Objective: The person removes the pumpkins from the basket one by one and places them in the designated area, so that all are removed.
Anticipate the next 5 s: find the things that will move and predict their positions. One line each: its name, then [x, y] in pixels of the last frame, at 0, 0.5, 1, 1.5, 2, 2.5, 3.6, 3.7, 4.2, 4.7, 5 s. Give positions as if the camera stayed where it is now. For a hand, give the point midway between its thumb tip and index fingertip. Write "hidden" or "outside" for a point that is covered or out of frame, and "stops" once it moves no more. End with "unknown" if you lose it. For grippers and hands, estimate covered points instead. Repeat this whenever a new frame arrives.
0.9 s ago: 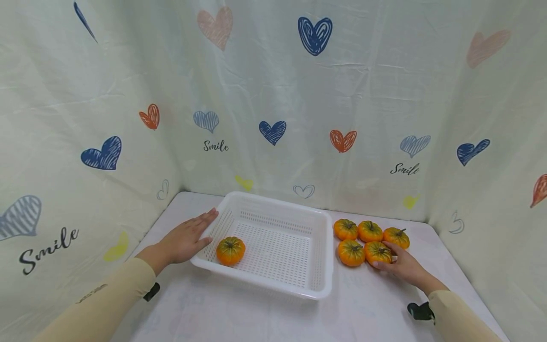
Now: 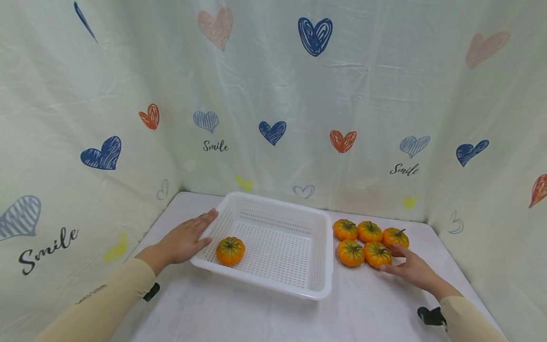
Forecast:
right hand: [386, 259] [395, 245] [360, 205] [294, 192] [259, 205] [245, 220] [227, 247] [227, 248] [225, 252] stops

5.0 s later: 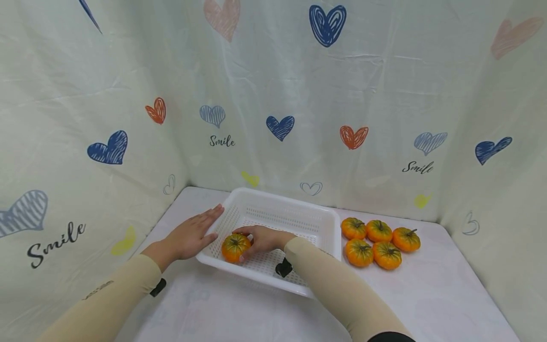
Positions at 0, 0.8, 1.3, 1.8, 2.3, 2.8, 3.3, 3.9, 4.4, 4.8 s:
small orange pumpkin: [236, 248] [241, 235] [262, 217] [290, 210] [323, 209] [358, 224] [391, 238] [416, 248] [419, 253] [418, 259]
right hand: [231, 250] [237, 235] [258, 219] [286, 211] [321, 209] [358, 225] [392, 238] [417, 249] [421, 255] [420, 258]

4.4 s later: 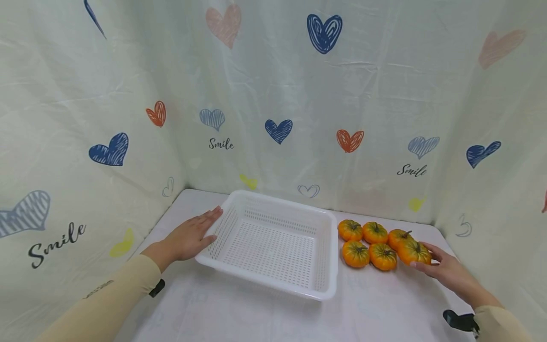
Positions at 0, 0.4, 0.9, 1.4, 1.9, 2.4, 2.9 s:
small orange pumpkin: [415, 254] [413, 259] [415, 263] stops
right hand: [416, 255] [415, 259] [416, 264] stops

